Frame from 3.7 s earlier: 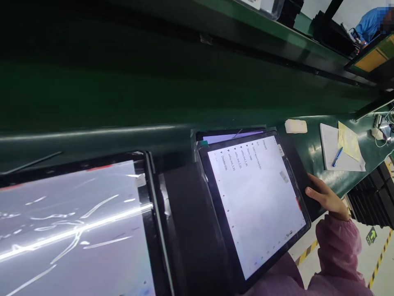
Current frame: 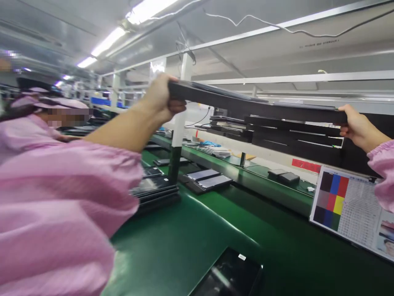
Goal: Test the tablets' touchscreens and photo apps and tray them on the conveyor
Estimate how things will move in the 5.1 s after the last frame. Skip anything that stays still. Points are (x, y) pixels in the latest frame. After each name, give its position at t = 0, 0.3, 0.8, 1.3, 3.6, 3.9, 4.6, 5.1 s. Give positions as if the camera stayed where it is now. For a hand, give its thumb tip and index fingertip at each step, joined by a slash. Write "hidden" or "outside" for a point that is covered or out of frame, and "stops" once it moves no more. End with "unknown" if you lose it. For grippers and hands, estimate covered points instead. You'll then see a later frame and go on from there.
black foam tray: (259, 107) (286, 111) hidden hidden hidden hidden hidden hidden
left hand: (162, 74)/(181, 97) (226, 87)/(230, 95) unknown

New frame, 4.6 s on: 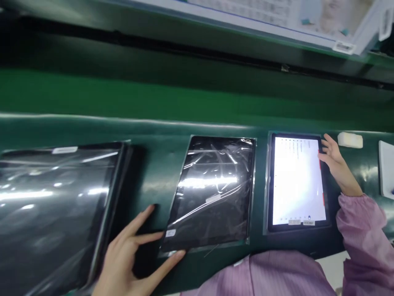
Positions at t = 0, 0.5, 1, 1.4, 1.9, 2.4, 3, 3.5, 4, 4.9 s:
left hand: (176, 245)/(162, 239) (169, 228)/(164, 218) (160, 224)/(165, 216) (157, 226)/(168, 213) (222, 196)/(228, 182) (223, 167)/(216, 152) (176, 247)/(164, 248) (174, 245)/(164, 242) (198, 245)/(165, 239) (189, 243)/(166, 255)
right hand: (316, 153)/(324, 134) (305, 181)/(307, 152) (306, 198)/(283, 189) (294, 196)/(273, 183) (304, 191)/(285, 185) (316, 183)/(299, 176) (315, 182)/(299, 178) (313, 181)/(297, 175) (298, 212)/(286, 218) (313, 203)/(298, 202)

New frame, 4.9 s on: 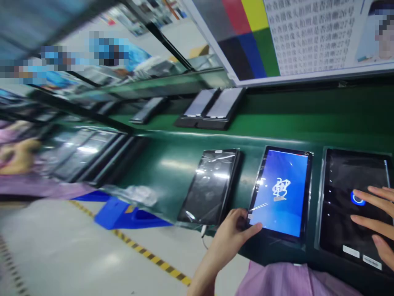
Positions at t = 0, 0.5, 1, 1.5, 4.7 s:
film-covered tablet with a centre sticker: (280, 192) (257, 179) (264, 192) (272, 193) (272, 193)
left hand: (261, 221)/(248, 223) (210, 186)/(193, 183) (285, 147)/(287, 143) (265, 161)/(261, 148) (296, 208)/(309, 194)

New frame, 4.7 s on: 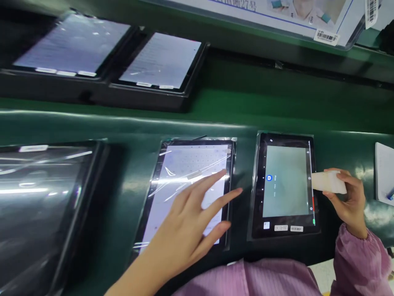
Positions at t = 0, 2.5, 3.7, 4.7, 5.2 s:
tablet with two barcode labels: (286, 186) (286, 186) (310, 93) (316, 97) (314, 94)
small white block: (329, 182) (326, 190) hidden hidden hidden
left hand: (222, 215)/(240, 193) (180, 163)/(188, 147) (161, 171)/(180, 162) (138, 167)/(166, 157) (143, 167)/(170, 158)

